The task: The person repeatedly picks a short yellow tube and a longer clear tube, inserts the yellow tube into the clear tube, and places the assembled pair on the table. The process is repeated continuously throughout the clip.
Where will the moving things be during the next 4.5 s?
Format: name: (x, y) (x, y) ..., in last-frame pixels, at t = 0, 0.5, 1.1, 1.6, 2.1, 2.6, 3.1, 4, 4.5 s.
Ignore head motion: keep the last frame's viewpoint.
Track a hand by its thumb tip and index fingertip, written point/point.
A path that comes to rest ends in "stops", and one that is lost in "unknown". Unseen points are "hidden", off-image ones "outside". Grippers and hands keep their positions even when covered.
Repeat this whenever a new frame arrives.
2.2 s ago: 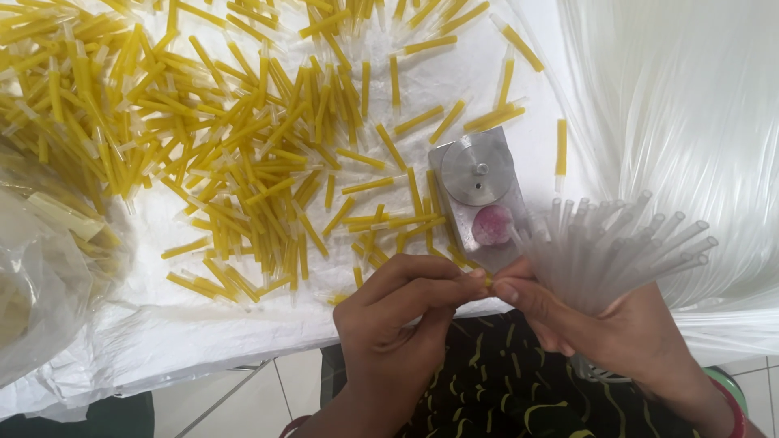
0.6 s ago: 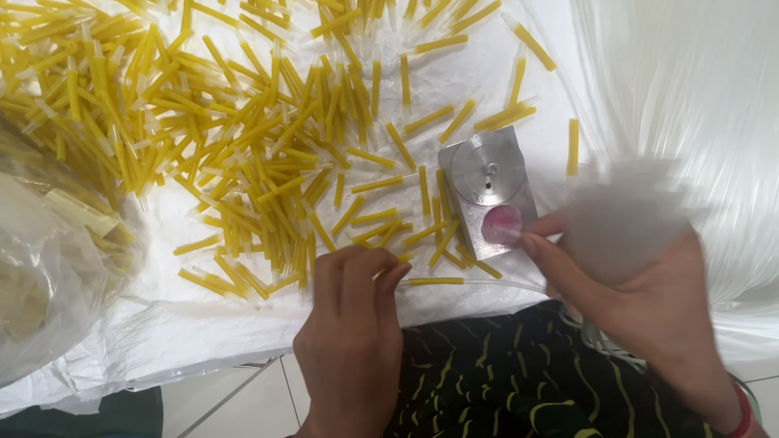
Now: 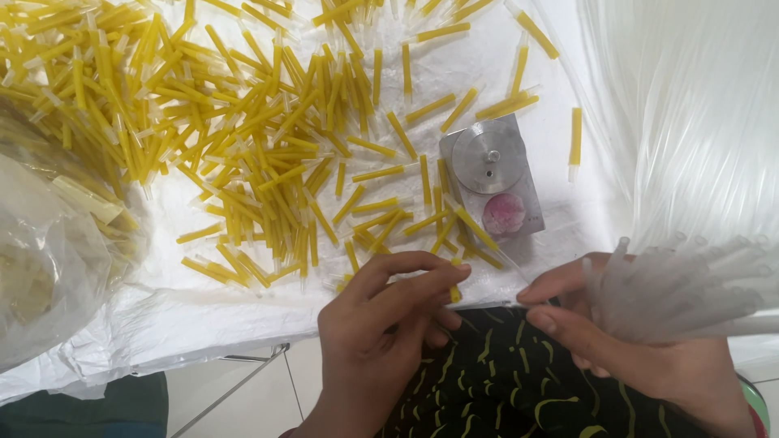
bundle of long clear tubes: (669, 296) (667, 315) (573, 284) (608, 277) (612, 281) (604, 279) (594, 290) (647, 234) (635, 304)
short yellow tube: (475, 227) (449, 230) hidden hidden hidden hidden hidden hidden hidden
short yellow tube: (454, 287) (474, 294) (481, 286) (470, 307) (457, 329) hidden hidden hidden hidden
short yellow tube: hidden hidden hidden hidden hidden hidden hidden (440, 228) (498, 284)
left hand: (437, 296)/(456, 272) (467, 304)/(470, 283) (458, 301)/(469, 286) (454, 319)/(470, 307) (504, 356)/(500, 314) (510, 403)/(475, 329) (502, 333)/(498, 323) (426, 248)/(430, 225) (458, 281)/(462, 264)
right hand: (542, 319)/(539, 297) (520, 311)/(531, 293) (498, 297)/(495, 283) (524, 299)/(516, 291) (529, 337)/(520, 210) (542, 336)/(555, 264) (520, 332)/(521, 285) (550, 247)/(558, 231) (526, 333)/(520, 315)

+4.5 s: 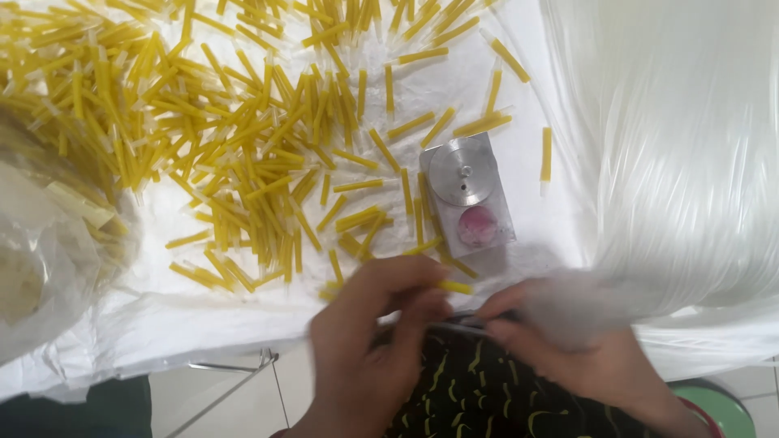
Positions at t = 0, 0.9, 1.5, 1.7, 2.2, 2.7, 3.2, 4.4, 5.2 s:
bundle of long clear tubes: (590, 307) (634, 311) (596, 310) (597, 288) (540, 369) (644, 300) (580, 226) (565, 331) (531, 359)
short yellow tube: (453, 286) (497, 295) (499, 308) (496, 312) hidden hidden hidden hidden hidden
short yellow tube: (338, 285) (338, 285) (338, 285) (338, 285) (338, 285) (338, 285) (346, 279) (467, 305) hidden
left hand: (417, 283)/(419, 266) (495, 305)/(487, 288) (479, 323)/(490, 311) (476, 328)/(485, 312) (440, 380)/(444, 359) (435, 399)/(459, 371) (340, 300)/(335, 282) (445, 315)/(452, 297) (470, 348)/(468, 328)
right hand: (491, 336)/(485, 318) (527, 306)/(521, 290) (518, 312)/(504, 308) (517, 315)/(508, 315) (491, 393)/(484, 369) (643, 248)/(622, 227) (512, 241)/(521, 233) (491, 317)/(481, 303) (505, 362)/(497, 331)

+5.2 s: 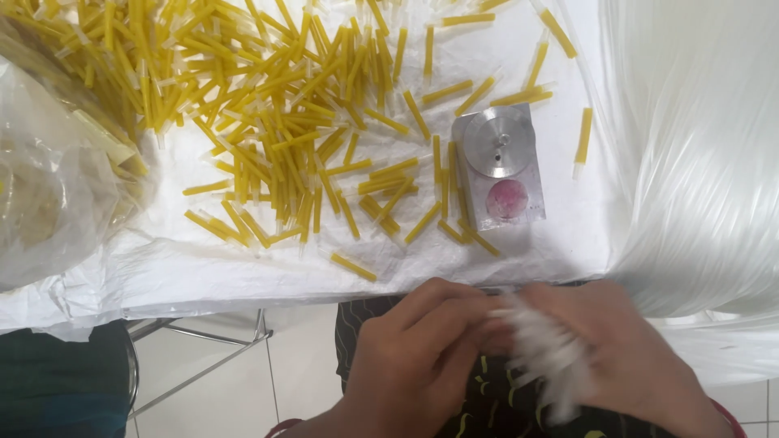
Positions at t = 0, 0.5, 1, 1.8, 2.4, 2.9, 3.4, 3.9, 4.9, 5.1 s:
bundle of long clear tubes: (545, 350) (607, 216) (646, 284) (608, 323) (648, 284) (602, 245) (663, 258) (672, 253) (639, 204) (635, 201)
short yellow tube: hidden (414, 209) (488, 248) (510, 281) (496, 258) (497, 255) hidden hidden hidden hidden
left hand: (495, 328)/(497, 306) (400, 221)/(396, 209) (479, 257)/(478, 235) (475, 286)/(495, 271) (490, 269)/(488, 246) (477, 267)/(486, 246) (445, 335)/(450, 327) (451, 254)/(444, 246) (383, 189)/(395, 170) (389, 192)/(403, 176)
right hand: (517, 351)/(512, 320) (557, 221)/(561, 202) (534, 270)/(535, 249) (509, 321)/(513, 314) (537, 272)/(533, 249) (519, 258)/(510, 254) (538, 258)/(523, 260) (540, 259)/(537, 244) (567, 214)/(566, 201) (563, 212)/(561, 202)

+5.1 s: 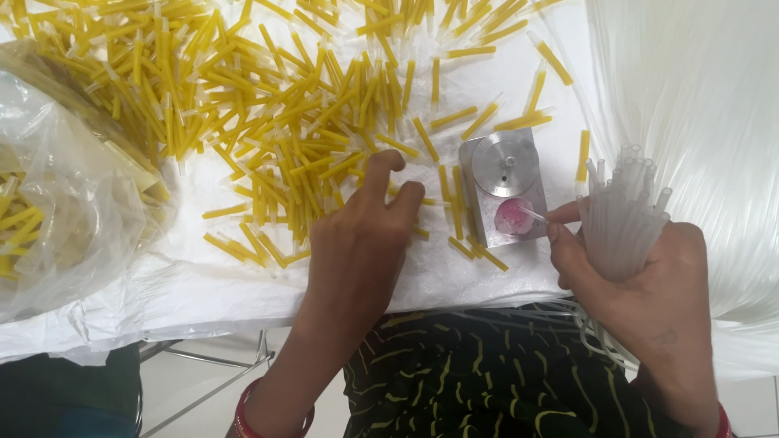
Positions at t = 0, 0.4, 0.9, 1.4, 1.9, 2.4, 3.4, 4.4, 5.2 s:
bundle of long clear tubes: (621, 225) (606, 230) (610, 300) (600, 286) (614, 282) (521, 364) (646, 327) (602, 295) (602, 301)
short yellow tube: (399, 193) (456, 233) (485, 263) (493, 276) (493, 297) hidden hidden hidden hidden
short yellow tube: hidden hidden hidden hidden hidden hidden (458, 269) (492, 295) hidden
left hand: (392, 215)/(405, 200) (437, 262)/(460, 225) (476, 273)/(480, 254) (469, 285)/(486, 269) (475, 298)/(485, 281) (465, 355)/(467, 325) (452, 271)/(451, 253) (465, 297)/(477, 284) (476, 307)/(473, 296)
right hand: (554, 235)/(553, 225) (543, 235)/(549, 216) (518, 276)/(517, 258) (516, 287)/(509, 274) (517, 299)/(499, 297) (519, 327)/(510, 308) (528, 291)/(526, 271) (507, 299)/(493, 292) (517, 329)/(512, 300)

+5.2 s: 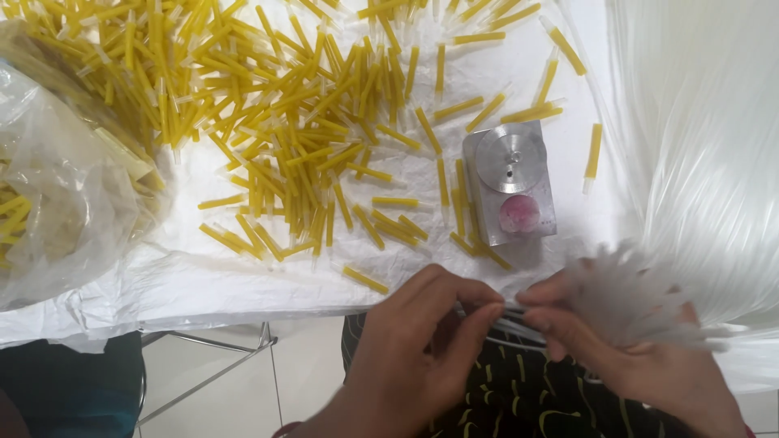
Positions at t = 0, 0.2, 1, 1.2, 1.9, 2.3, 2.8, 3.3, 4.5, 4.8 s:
bundle of long clear tubes: (621, 302) (673, 266) (639, 344) (631, 354) (588, 304) (570, 297) (616, 325) (603, 240) (573, 282) (633, 275)
short yellow tube: (394, 202) (392, 207) (435, 247) (472, 282) (494, 298) (492, 309) hidden hidden hidden hidden
short yellow tube: hidden hidden hidden hidden (366, 233) (366, 233) (366, 233) (385, 225) (481, 292) hidden
left hand: (486, 309)/(483, 297) (376, 247)/(397, 215) (434, 288)/(456, 264) (455, 291)/(465, 274) (470, 306)/(476, 300) (465, 323)/(477, 309) (480, 335)/(489, 321) (368, 254)/(377, 236) (466, 299)/(472, 288) (444, 338)/(451, 327)
right hand: (529, 328)/(523, 298) (559, 267)/(560, 253) (523, 303)/(521, 287) (509, 308)/(514, 288) (504, 312)/(495, 308) (501, 325)/(490, 318) (527, 350)/(518, 344) (549, 249)/(558, 231) (500, 297)/(491, 295) (518, 291)/(514, 285)

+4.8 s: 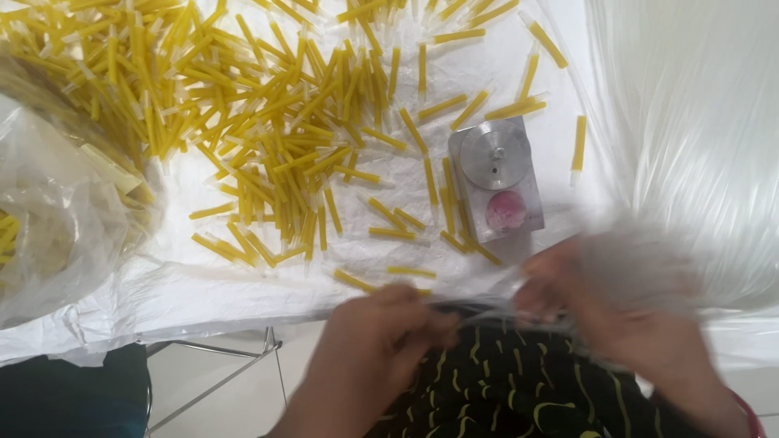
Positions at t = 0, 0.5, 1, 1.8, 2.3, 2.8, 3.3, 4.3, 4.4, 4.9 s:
bundle of long clear tubes: (633, 274) (628, 289) (667, 252) (559, 293) (670, 261) (671, 264) (657, 248) (588, 282) (576, 297) (515, 344)
short yellow tube: (387, 215) (387, 215) (393, 230) (478, 280) hidden hidden hidden hidden hidden hidden
short yellow tube: (392, 234) (392, 234) (392, 234) (392, 234) (392, 234) (392, 230) (439, 268) (478, 292) (480, 295) hidden
left hand: (444, 342)/(451, 331) (454, 303)/(462, 292) (370, 242)/(377, 215) (453, 291)/(466, 277) (438, 340)/(452, 327) (416, 273)/(427, 250) (411, 284)/(435, 246) (454, 297)/(466, 282) (462, 305)/(471, 291) (477, 336)/(471, 305)
right hand: (518, 292)/(513, 287) (528, 309)/(533, 300) (559, 258)/(555, 237) (500, 293)/(490, 276) (542, 283)/(526, 281) (547, 279)/(550, 268) (548, 254)/(541, 239) (499, 298)/(489, 292) (496, 306)/(488, 301) (496, 352)/(494, 317)

